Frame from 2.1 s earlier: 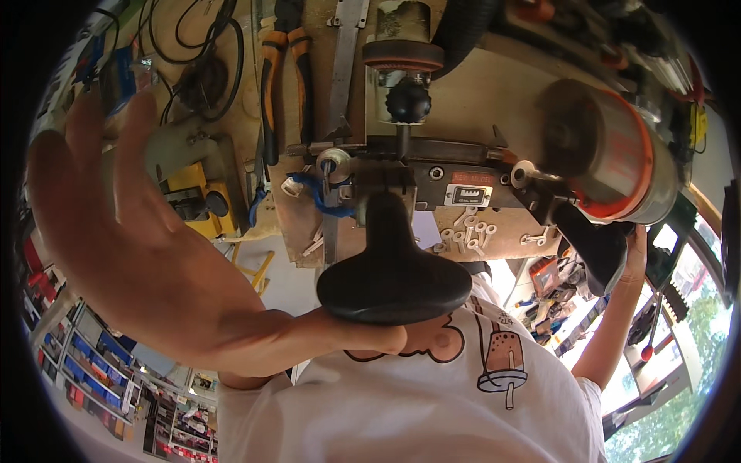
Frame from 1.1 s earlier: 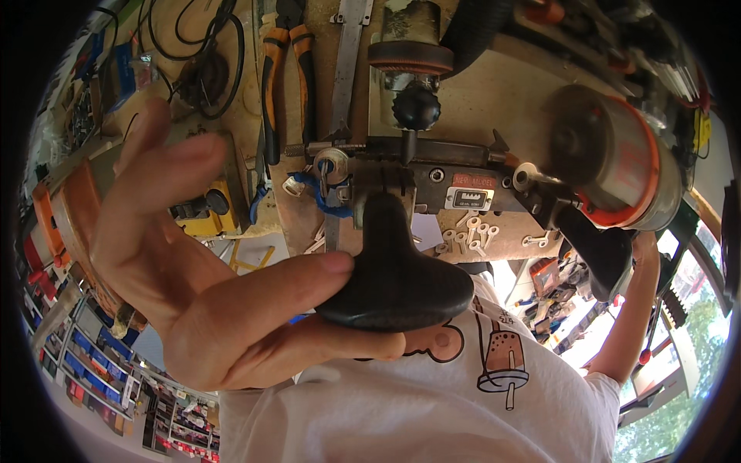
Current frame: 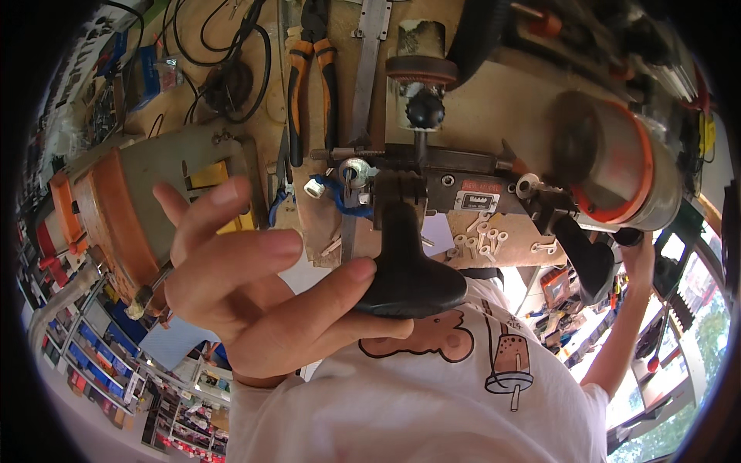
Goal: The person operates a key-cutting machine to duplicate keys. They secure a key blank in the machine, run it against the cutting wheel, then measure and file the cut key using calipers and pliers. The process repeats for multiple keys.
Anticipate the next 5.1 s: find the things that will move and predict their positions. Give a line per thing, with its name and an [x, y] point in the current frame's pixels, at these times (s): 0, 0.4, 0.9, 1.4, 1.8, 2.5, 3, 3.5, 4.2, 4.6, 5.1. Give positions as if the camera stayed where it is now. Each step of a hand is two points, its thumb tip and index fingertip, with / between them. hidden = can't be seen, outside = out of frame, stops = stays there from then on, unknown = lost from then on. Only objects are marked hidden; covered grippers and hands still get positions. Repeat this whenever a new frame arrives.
key-cutting machine carriage: [461, 191] [449, 188] [464, 190] [477, 189] [436, 195] [477, 200] [448, 193] [476, 188] [473, 188] [474, 188] [466, 187]
black T-shaped clamp handle: [408, 285] [391, 291] [412, 288] [393, 301] [356, 327] [377, 326] [379, 322] [402, 291] [407, 270] [437, 264] [433, 264]
left hand: [400, 318]/[343, 268] [377, 309]/[340, 278] [387, 318]/[350, 264] [363, 335]/[319, 284] [328, 348]/[316, 328] [353, 340]/[328, 328] [355, 341]/[333, 318] [384, 317]/[330, 273] [372, 328]/[326, 244] [396, 316]/[358, 242] [394, 319]/[352, 237]
right hand: [642, 224]/[631, 212] [646, 216]/[639, 200] [631, 245]/[637, 224] [645, 224]/[639, 201] [642, 252]/[647, 238] [533, 258]/[561, 241] [659, 265]/[665, 249] [636, 240]/[637, 214] [644, 231]/[637, 206] [643, 236]/[642, 213] [643, 223]/[638, 203]

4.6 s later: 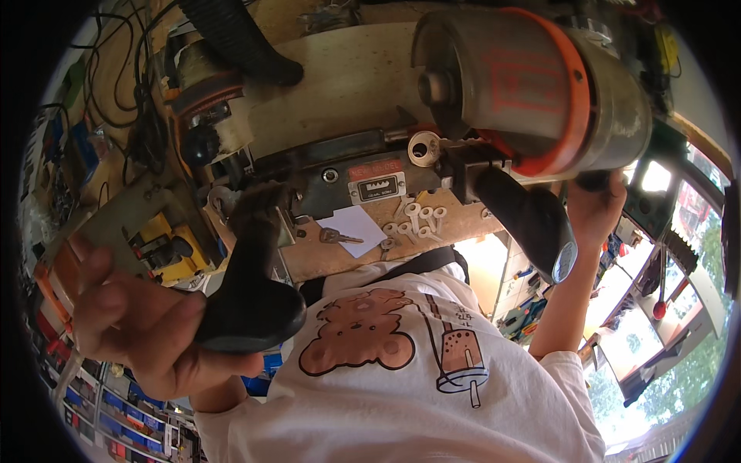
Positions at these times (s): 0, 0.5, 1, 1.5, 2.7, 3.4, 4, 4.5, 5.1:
key-cutting machine carriage: [358, 182] [359, 181] [381, 179] [381, 173] [355, 183] [347, 190] [326, 191] [317, 197] [314, 198]
black T-shaped clamp handle: [251, 313] [250, 312] [242, 310] [242, 310] [254, 306] [242, 315] [208, 332] [198, 330] [198, 337]
left hand: [253, 359]/[187, 302] [250, 362]/[188, 296] [130, 313]/[98, 214] [226, 74]/[177, 91] [300, 360]/[215, 269] [285, 347]/[215, 275] [245, 363]/[170, 289] [234, 358]/[159, 284] [225, 356]/[161, 295]
right hand: [616, 176]/[609, 148] [613, 160]/[602, 137] [616, 185]/[612, 148] [615, 176]/[608, 145] [613, 162]/[594, 143] [607, 154]/[589, 148] [610, 150]/[588, 143] [602, 156]/[585, 145] [616, 160]/[594, 146]

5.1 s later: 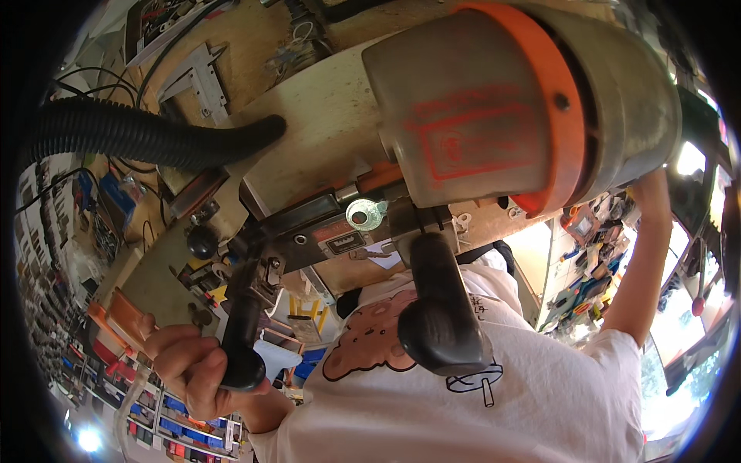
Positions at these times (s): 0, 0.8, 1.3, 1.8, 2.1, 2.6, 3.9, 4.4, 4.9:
key-cutting machine carriage: [328, 237] [328, 250] [372, 260] stops
black T-shaped clamp handle: [242, 368] [289, 322] [341, 308] [333, 300] [333, 300] [340, 301] [356, 312] stops
black T-shaped clamp handle: [442, 333] [442, 333] [442, 333] [454, 287] [456, 328] [456, 328] [456, 328] [456, 328] hidden
key on ring with blue strap: [262, 246] [262, 246] [262, 246] [262, 246] [262, 246] [280, 240] [214, 334] [313, 422] [473, 394]
round-headed silver key: [364, 214] [364, 214] [364, 214] [319, 226] [296, 232] [265, 241] [188, 359] [300, 461] [492, 414]
steel vernier caliper: [206, 83] [206, 83] [206, 83] [206, 83] [206, 83] [206, 83] [227, 126] [548, 287] [528, 339]
left hand: [262, 384]/[208, 347] [305, 343]/[277, 351] [348, 351]/[337, 347] [394, 243]/[371, 236] [255, 309]/[242, 300] [268, 272]/[260, 259] [197, 377]/[204, 368] outside/[312, 458] [483, 427]/[487, 415]
right hand: [649, 140]/[624, 122] [415, 232]/[425, 222] [475, 287]/[482, 258] [453, 279]/[439, 271] [397, 357]/[398, 349] [319, 342]/[324, 323] [310, 340]/[302, 320] [422, 409]/[439, 390] [490, 394]/[500, 378]

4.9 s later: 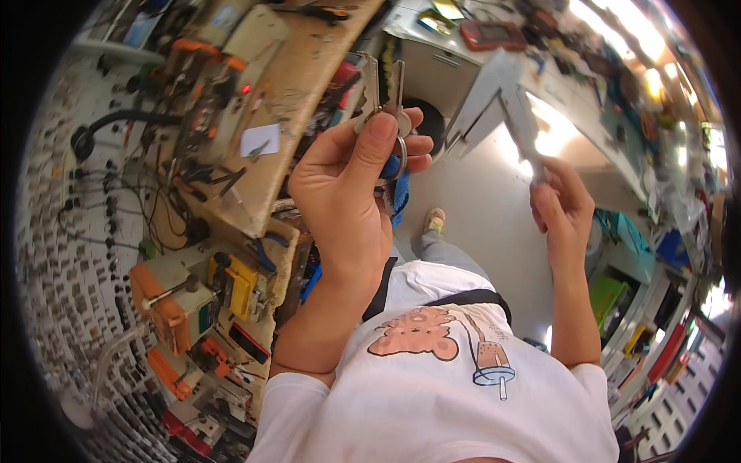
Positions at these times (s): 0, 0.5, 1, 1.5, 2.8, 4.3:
key on ring with blue strap: [391, 145] [517, 167] [501, 177] [474, 190] [465, 209] [456, 234]
round-headed silver key: [397, 102] [546, 137] [531, 149] [507, 168] [497, 201] [483, 246]
steel vernier caliper: [515, 104] [569, 124] [548, 140] [524, 167] [522, 186] [517, 206]
left hand: [380, 114]/[391, 110] [524, 138]/[523, 143] [508, 149]/[511, 155] [484, 170]/[487, 170] [470, 207]/[470, 200] [458, 245]/[459, 239]
right hand: [533, 187]/[531, 162] [575, 163]/[578, 179] [558, 171]/[558, 185] [536, 197]/[536, 194] [533, 224]/[537, 217] [538, 243]/[540, 224]

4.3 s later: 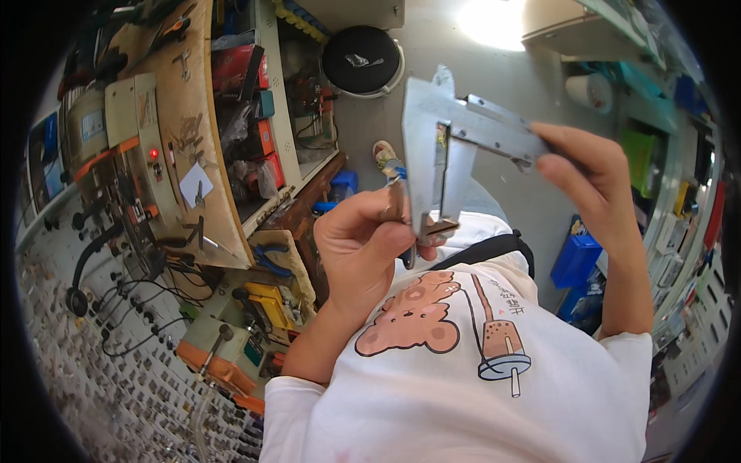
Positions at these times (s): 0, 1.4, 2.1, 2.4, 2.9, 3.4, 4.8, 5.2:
key on ring with blue strap: [399, 214] [452, 220] [453, 266] [454, 266] [453, 237] [353, 239] [195, 237] [199, 258]
round-headed silver key: [435, 229] [440, 195] [418, 281] [420, 282] [439, 200] [336, 206] [188, 239] [185, 260]
steel vernier caliper: [480, 125] [476, 120] [485, 153] [489, 152] [475, 121] [441, 82] [165, 233] [163, 235]
left hand: [402, 237]/[407, 218] [432, 222]/[420, 207] [429, 262]/[418, 240] [432, 264]/[422, 243] [439, 238]/[434, 234] [340, 244]/[339, 232] [192, 242]/[200, 241] [186, 260]/[192, 255]
right hand: [535, 165]/[529, 131] [526, 161]/[524, 155] [557, 191]/[574, 140] [557, 188]/[572, 141] [522, 155]/[517, 142] [483, 121]/[477, 105] [191, 223]/[177, 222] [192, 236]/[182, 233]

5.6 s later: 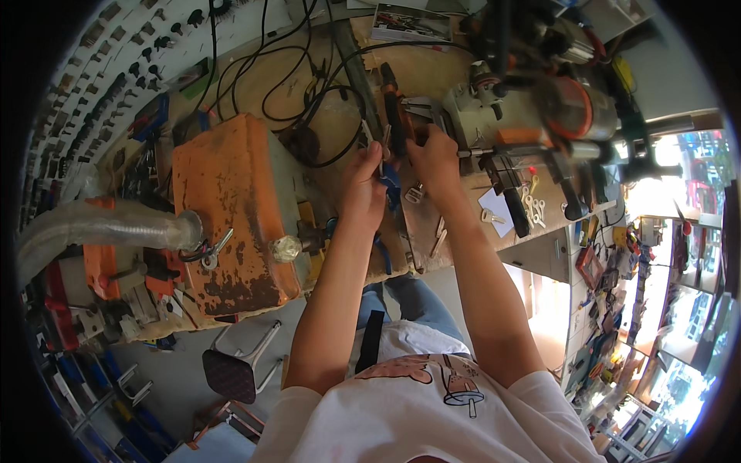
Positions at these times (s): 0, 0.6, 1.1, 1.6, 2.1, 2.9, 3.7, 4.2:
key on ring with blue strap: [387, 168] [443, 317] [563, 407] [548, 413] [553, 414] [556, 392] stops
round-headed silver key: [368, 135] [443, 290] [568, 395] [557, 399] [568, 406] [564, 391] stops
orange and black pliers: [394, 104] [479, 206] [588, 364] [581, 404] [591, 411] [555, 403] stops
left hand: [379, 145]/[383, 150] [456, 327]/[450, 310] [565, 402]/[556, 401] [553, 407]/[547, 406] [569, 403]/[556, 414] [564, 392]/[556, 394] stops
right hand: [408, 140]/[421, 135] [481, 289]/[515, 280] [583, 368]/[570, 342] [567, 399]/[568, 387] [572, 406]/[574, 396] [534, 413]/[538, 392] [542, 411]/[543, 396] [543, 410]/[542, 397]

